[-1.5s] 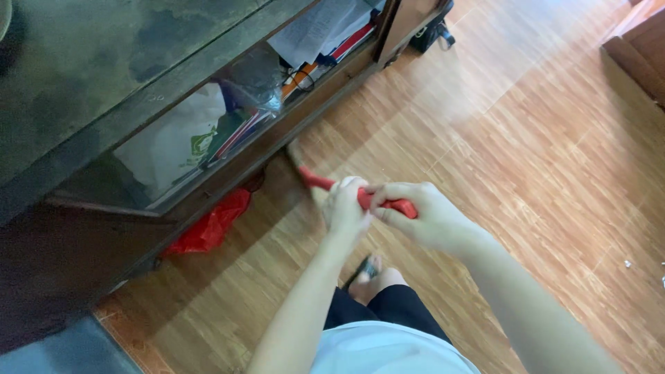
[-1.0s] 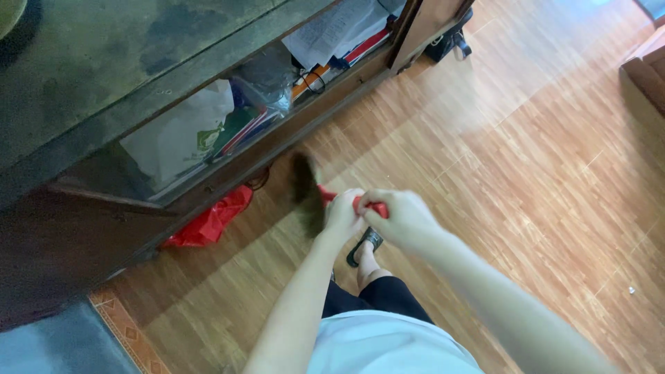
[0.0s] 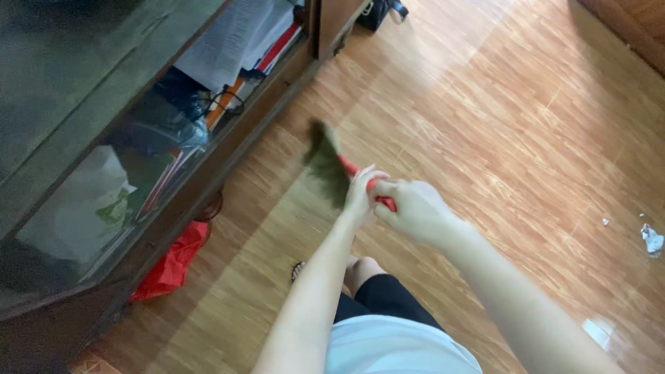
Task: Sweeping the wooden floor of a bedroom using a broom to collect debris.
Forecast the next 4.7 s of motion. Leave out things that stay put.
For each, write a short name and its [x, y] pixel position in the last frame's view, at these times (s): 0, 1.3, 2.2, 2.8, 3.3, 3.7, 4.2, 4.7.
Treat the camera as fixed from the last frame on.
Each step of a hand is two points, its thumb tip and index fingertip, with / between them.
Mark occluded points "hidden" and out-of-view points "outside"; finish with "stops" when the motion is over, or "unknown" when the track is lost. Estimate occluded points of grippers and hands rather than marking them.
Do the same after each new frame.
straw broom with red handle: [348, 167] [389, 30] [409, 84] [412, 321] [329, 325] [411, 197] [381, 302] outside
left hand: [377, 189]/[382, 180] [411, 87]/[416, 67] [403, 142]/[406, 136] [378, 365]/[391, 370] [295, 324]/[298, 327] [369, 210]/[369, 214] [314, 344]/[329, 355] [295, 302]/[302, 304]
right hand: [380, 210]/[373, 198] [443, 43]/[442, 37] [436, 121]/[434, 116] outside [312, 339]/[316, 338] [366, 221]/[375, 218] outside outside

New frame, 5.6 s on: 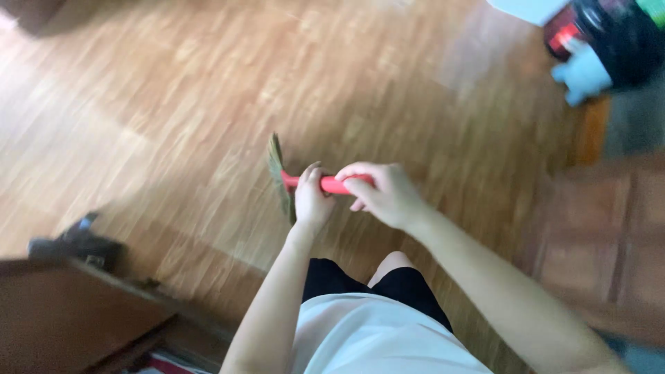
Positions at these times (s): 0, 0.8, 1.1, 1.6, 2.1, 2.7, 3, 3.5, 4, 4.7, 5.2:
straw broom with red handle: [292, 182] [294, 318] [314, 304] [156, 178] [108, 251] [200, 127] [364, 176] [351, 207] [245, 142] [525, 201] [405, 116]
left hand: [332, 189]/[328, 175] [287, 255]/[282, 262] [315, 258]/[288, 286] [195, 171]/[194, 170] [170, 204]/[163, 214] [276, 139]/[257, 113] [401, 206]/[407, 191] [354, 242]/[361, 232] [283, 180]/[287, 175] [490, 232]/[507, 221] [400, 152]/[403, 149]
right hand: [349, 180]/[339, 180] [256, 229]/[261, 244] [296, 251]/[301, 257] [198, 170]/[198, 173] [121, 193]/[122, 203] [254, 123]/[249, 124] [416, 184]/[416, 181] [355, 238]/[358, 227] [293, 174]/[288, 170] [508, 206]/[511, 204] [432, 146]/[427, 138]

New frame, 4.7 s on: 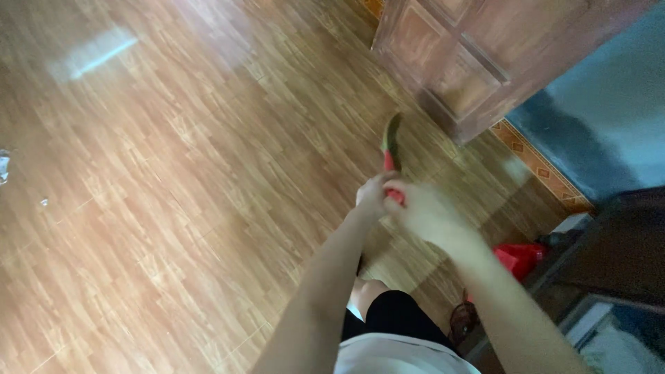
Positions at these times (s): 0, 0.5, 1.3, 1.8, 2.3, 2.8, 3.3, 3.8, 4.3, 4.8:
straw broom with red handle: [390, 163] [247, 209] [376, 66] [194, 123] [195, 30] outside [185, 13] outside [106, 26] [4, 26]
left hand: [401, 199]/[399, 175] [282, 222]/[281, 215] [395, 108]/[398, 97] [232, 145]/[232, 140] [259, 39]/[256, 34] [331, 6]/outside [232, 31]/[230, 32] outside [157, 34]/[159, 33] [77, 15]/[74, 10]
right hand: [388, 205]/[387, 190] [293, 214]/[281, 209] [386, 97]/[388, 90] [223, 122]/[218, 122] outside outside outside outside outside/[130, 2] outside

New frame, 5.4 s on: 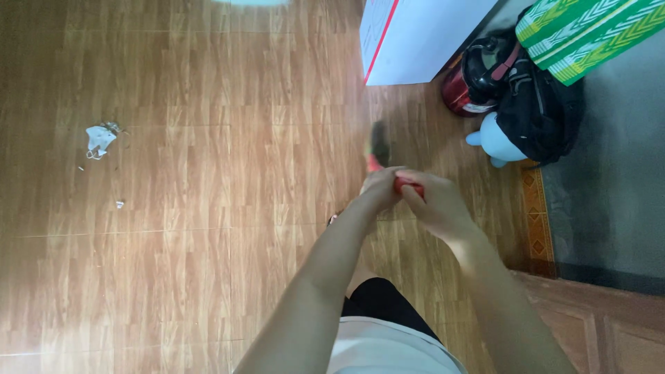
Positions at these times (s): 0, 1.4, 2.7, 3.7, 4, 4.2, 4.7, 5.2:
straw broom with red handle: [374, 165] [294, 60] [70, 4] [19, 87] outside outside outside outside
crumpled white face mask: [100, 139] [100, 139] [100, 139] [100, 139] [100, 139] [100, 139] [100, 139] outside
left hand: [410, 190]/[412, 177] [329, 95]/[330, 82] outside [94, 93]/[92, 85] outside outside [116, 12]/[116, 6] outside
right hand: [404, 186]/[399, 177] [304, 79]/[305, 71] outside [76, 53]/[75, 62] outside outside outside outside

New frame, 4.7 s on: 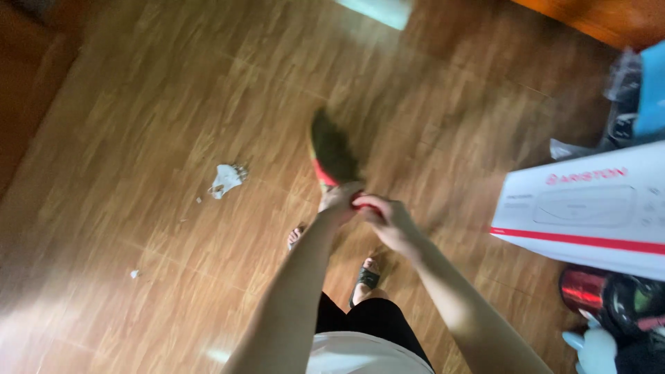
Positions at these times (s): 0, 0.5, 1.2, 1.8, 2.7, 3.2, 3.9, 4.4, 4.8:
straw broom with red handle: [326, 178] [144, 217] [237, 154] [157, 254] [564, 293] [328, 320] outside outside outside
crumpled white face mask: [226, 179] [98, 227] [129, 266] stops
left hand: [364, 202]/[363, 191] [214, 216]/[212, 206] [295, 168]/[297, 161] [227, 233]/[227, 217] [400, 338]/[400, 311] [267, 358]/[265, 337] outside outside outside
right hand: [364, 207]/[358, 200] [206, 212]/[202, 216] [253, 169]/[253, 171] [226, 225]/[224, 229] [549, 290]/[555, 295] [288, 349]/[300, 345] outside outside outside

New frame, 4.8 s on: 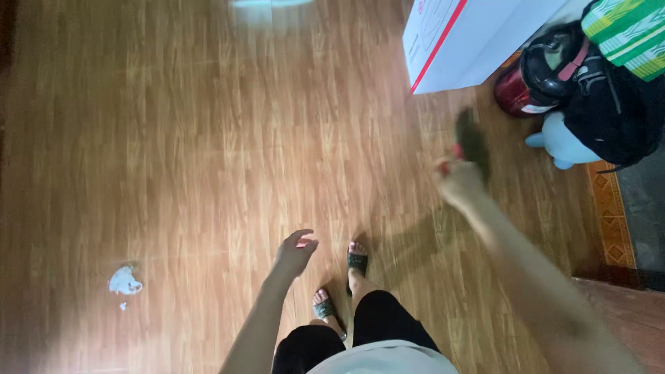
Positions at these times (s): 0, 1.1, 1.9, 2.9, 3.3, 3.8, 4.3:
straw broom with red handle: [457, 154] [414, 313] [608, 316] [130, 356] [159, 217] [46, 147] outside
left hand: [318, 242]/[313, 232] [386, 309]/[377, 289] [422, 346]/[415, 331] [206, 302]/[197, 299] [206, 227]/[204, 212] [128, 110]/[97, 88] [153, 12]/[160, 7]
right hand: [439, 166]/[444, 170] [559, 326]/[537, 316] [576, 326]/[572, 317] outside/[145, 361] [155, 255]/[152, 243] [66, 84]/[77, 96] outside

